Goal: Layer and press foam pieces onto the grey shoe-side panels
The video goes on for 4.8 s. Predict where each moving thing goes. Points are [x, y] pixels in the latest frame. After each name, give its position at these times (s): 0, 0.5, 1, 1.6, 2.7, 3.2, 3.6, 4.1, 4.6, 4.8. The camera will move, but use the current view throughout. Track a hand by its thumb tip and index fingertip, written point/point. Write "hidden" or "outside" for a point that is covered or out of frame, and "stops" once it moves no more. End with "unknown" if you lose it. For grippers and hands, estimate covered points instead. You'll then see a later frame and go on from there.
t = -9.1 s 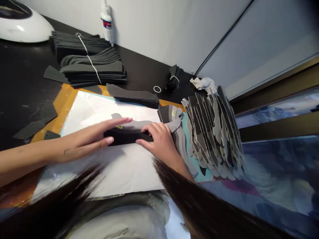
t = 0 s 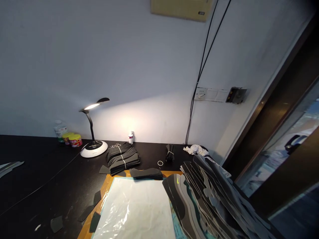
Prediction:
wavy grey shoe-side panel with green swoosh: [6, 169] [6, 169] [6, 169] [6, 169] hidden hidden hidden [136, 224] [134, 226] [133, 197]

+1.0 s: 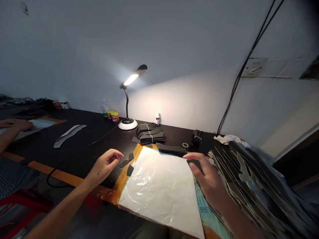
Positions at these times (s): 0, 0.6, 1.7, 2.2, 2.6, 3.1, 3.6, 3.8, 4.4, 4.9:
wavy grey shoe-side panel with green swoosh: [69, 135] [69, 135] hidden hidden hidden [162, 177] [160, 180] [160, 159] [179, 167] [168, 178]
left hand: [120, 157]/[122, 157] [151, 153]/[153, 145] unknown
right hand: [185, 163]/[181, 159] [179, 169]/[174, 159] [173, 176]/[171, 167] [175, 175]/[172, 165] [177, 174]/[174, 163] [181, 163]/[178, 159] [172, 179]/[171, 170] [183, 161]/[184, 169] [177, 162]/[170, 158] [170, 151]/[167, 149]

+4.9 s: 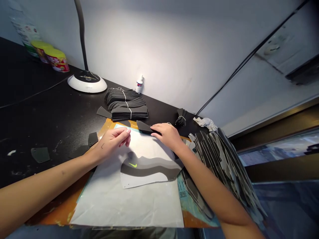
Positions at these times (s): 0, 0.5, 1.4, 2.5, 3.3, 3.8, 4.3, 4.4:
wavy grey shoe-side panel with green swoosh: [151, 171] [151, 171] [151, 171] [151, 171] [151, 171] [151, 157] stops
curved black foam strip: [150, 128] [153, 129] [157, 128] [152, 128] [160, 137] [169, 142] [172, 153] [170, 154]
left hand: [132, 131]/[127, 145] [131, 128]/[127, 140] [131, 128]/[126, 140] [130, 128]/[125, 139] [135, 153]/[130, 151] [136, 149]/[134, 142] stops
right hand: [153, 133]/[150, 129] [156, 127]/[151, 127] [152, 125]/[149, 126] [138, 126]/[147, 126] [161, 133]/[156, 119] [168, 144]/[161, 133] [159, 150]/[162, 143] [157, 153]/[159, 146]

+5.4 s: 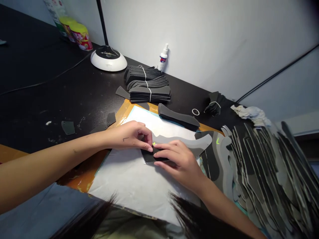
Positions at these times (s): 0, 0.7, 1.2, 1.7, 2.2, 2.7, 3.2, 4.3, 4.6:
left hand: [153, 151]/[150, 148] [153, 152]/[149, 150] [152, 151]/[148, 149] [151, 149]/[149, 150] [150, 140]/[149, 142] [145, 146]/[147, 146] [145, 149]/[147, 149] [145, 163]/[148, 159] [145, 163]/[151, 156]
right hand: [156, 162]/[155, 157] [154, 162]/[153, 158] [152, 160]/[152, 158] [151, 160]/[151, 158] [151, 159]/[151, 158] [151, 159]/[151, 158] [150, 159]/[151, 158] [150, 162]/[151, 159] [160, 152]/[159, 151]

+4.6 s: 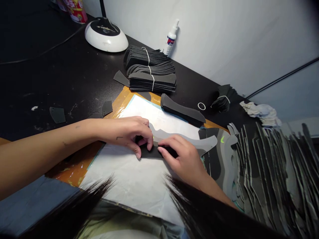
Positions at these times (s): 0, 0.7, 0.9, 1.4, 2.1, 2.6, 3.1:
left hand: [142, 159]/[149, 152] [142, 159]/[155, 149] [143, 160]/[157, 149] [143, 159]/[157, 150] [145, 158]/[151, 163] [148, 159]/[158, 160] [148, 156]/[157, 166]
right hand: [160, 148]/[158, 147] [160, 150]/[163, 151] [161, 151]/[163, 152] [160, 155]/[163, 151] [159, 156]/[162, 151] [162, 152]/[163, 152] [162, 151]/[167, 151]

